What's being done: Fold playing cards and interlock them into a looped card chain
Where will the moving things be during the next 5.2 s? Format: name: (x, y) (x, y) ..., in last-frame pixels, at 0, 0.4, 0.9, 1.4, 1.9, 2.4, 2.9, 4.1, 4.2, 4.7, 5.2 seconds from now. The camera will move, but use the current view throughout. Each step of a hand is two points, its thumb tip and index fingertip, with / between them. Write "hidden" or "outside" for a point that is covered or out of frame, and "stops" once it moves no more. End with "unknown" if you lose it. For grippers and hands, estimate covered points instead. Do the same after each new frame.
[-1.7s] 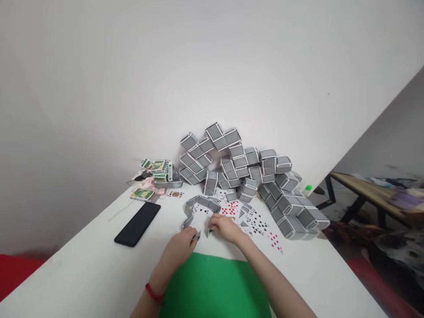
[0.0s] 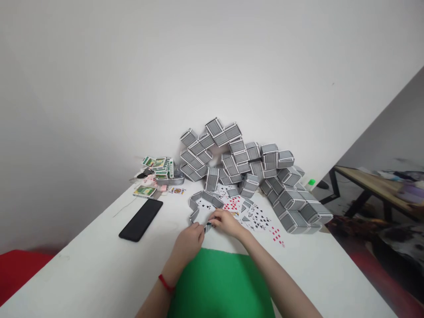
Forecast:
heart-shaped folded card loop: (205, 208) (206, 209) (206, 209) (206, 209) (206, 209) (205, 209) (205, 210) (207, 212) (206, 212) (205, 213) (198, 218)
left hand: (201, 232)/(202, 237) (204, 232)/(204, 237) (202, 231)/(202, 237) (204, 231)/(204, 237) (204, 231)/(205, 235) (204, 230)/(205, 234) (201, 239)/(210, 228) (203, 234)/(209, 231) (203, 234)/(208, 234) (203, 235)/(210, 229) (184, 217)/(180, 206)
right hand: (210, 222)/(209, 223) (208, 220)/(208, 224) (210, 219)/(209, 221) (210, 218)/(209, 221) (218, 207)/(224, 195) (216, 207)/(220, 200) (216, 210)/(218, 203) (222, 213)/(226, 205) (221, 213)/(225, 205) (218, 217)/(223, 208) (221, 221)/(216, 230)

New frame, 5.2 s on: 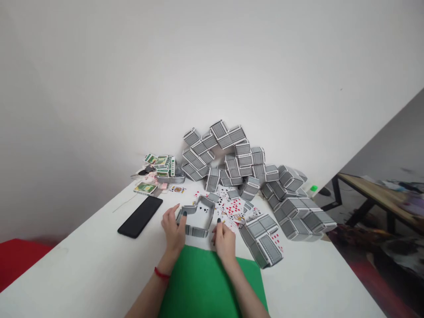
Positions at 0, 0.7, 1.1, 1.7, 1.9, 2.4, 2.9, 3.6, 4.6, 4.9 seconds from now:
heart-shaped folded card loop: (197, 218) (196, 228) (197, 234) (198, 238) stops
left hand: (183, 216)/(180, 205) (176, 207)/(185, 203) (184, 210)/(195, 212) (189, 215)/(199, 218) (189, 223)/(199, 214) (189, 222)/(198, 216) (212, 224)/(215, 225) (209, 216)/(215, 211) (192, 210)/(200, 210) (194, 215)/(197, 220)
right hand: (220, 223)/(214, 231) (214, 213)/(214, 206) (212, 216)/(208, 210) (214, 219)/(208, 215) (217, 225)/(212, 214) (217, 237)/(210, 221) (217, 239)/(221, 223) (219, 233)/(225, 220) (218, 224)/(214, 218) (218, 222)/(212, 220)

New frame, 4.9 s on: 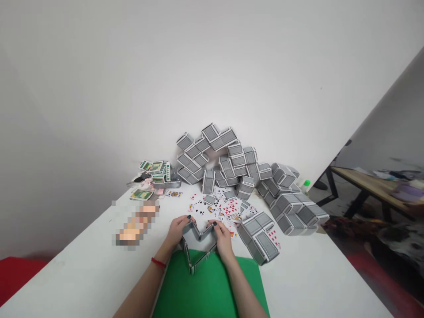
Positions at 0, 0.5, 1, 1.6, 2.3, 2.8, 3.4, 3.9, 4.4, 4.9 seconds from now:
left hand: (191, 218)/(195, 224) (191, 220)/(197, 226) (194, 224)/(198, 228) (194, 223)/(199, 233) (197, 229)/(203, 223) (198, 225)/(201, 229) (197, 225)/(201, 227) (195, 227)/(201, 223) (194, 231)/(199, 231) (195, 238)/(197, 231)
right hand: (214, 224)/(209, 222) (216, 228)/(210, 227) (214, 228)/(208, 226) (215, 226)/(210, 232) (215, 228)/(210, 225) (212, 228)/(211, 230) (212, 229)/(210, 225) (212, 228)/(210, 227) (218, 237)/(212, 230) (214, 240)/(211, 231)

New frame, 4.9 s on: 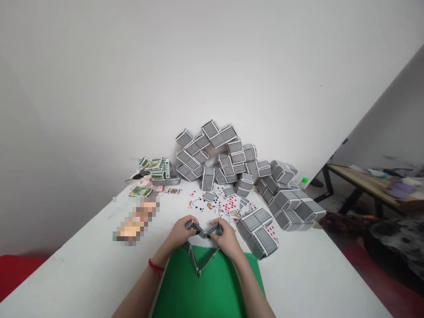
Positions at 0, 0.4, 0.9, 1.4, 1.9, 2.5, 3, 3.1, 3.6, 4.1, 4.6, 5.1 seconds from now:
heart-shaped folded card loop: (201, 246) (201, 245) (203, 243) (202, 240) (202, 239) (202, 240) (202, 239) (202, 239) (202, 239) (202, 235) stops
L-shaped woven card block: (257, 232) (257, 232) (257, 232) (257, 232) (255, 230) (267, 229) (269, 229) (267, 229) (276, 212) (282, 149) (269, 152) (267, 153)
left hand: (196, 233)/(198, 227) (196, 232)/(199, 226) (187, 235)/(200, 216) (187, 222)/(193, 212) (181, 213)/(187, 211) (183, 213)/(188, 213) (184, 214)/(188, 213) stops
right hand: (214, 235)/(211, 226) (213, 233)/(209, 231) (221, 226)/(224, 214) (222, 226)/(220, 215) (257, 242)/(270, 231) (279, 247)/(280, 231) (273, 245)/(293, 232) (272, 247)/(288, 234) (287, 228)/(297, 219) (295, 154)/(298, 147) (282, 155)/(283, 145) (274, 156)/(276, 150)

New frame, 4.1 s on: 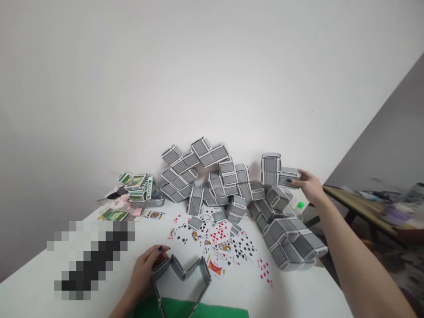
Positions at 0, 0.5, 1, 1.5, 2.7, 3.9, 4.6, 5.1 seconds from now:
L-shaped woven card block: (277, 172) (263, 175) stops
right hand: (290, 179)/(293, 171) (277, 178)/(277, 168) (269, 178)/(270, 172) (270, 185)/(274, 173) (235, 208)/(249, 199) (222, 182)/(226, 185) (199, 209)/(204, 211) (198, 209)/(202, 214)

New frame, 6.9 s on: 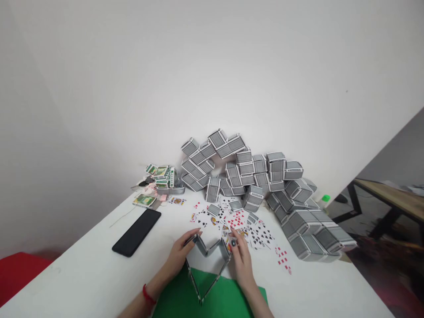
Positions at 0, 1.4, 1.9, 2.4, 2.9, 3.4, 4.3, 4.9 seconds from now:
ten of hearts card: (236, 220) (236, 220) (235, 217) (225, 216) (219, 214) (222, 220) stops
black-suited number card: (262, 238) (257, 237) (264, 237) (240, 225) (219, 210) (223, 212) stops
left hand: (195, 241)/(201, 234) (208, 227)/(212, 226) (230, 230)/(227, 217) (220, 218)/(220, 218) (216, 220)/(214, 217) (216, 217)/(215, 217) (217, 215)/(218, 216) (215, 214)/(221, 218)
right hand: (233, 245)/(230, 233) (261, 239)/(266, 233) (271, 238)/(274, 244) (240, 227)/(241, 229) (227, 221)/(227, 220) (230, 216)/(231, 226) (229, 216)/(228, 222) (229, 218)/(239, 232)

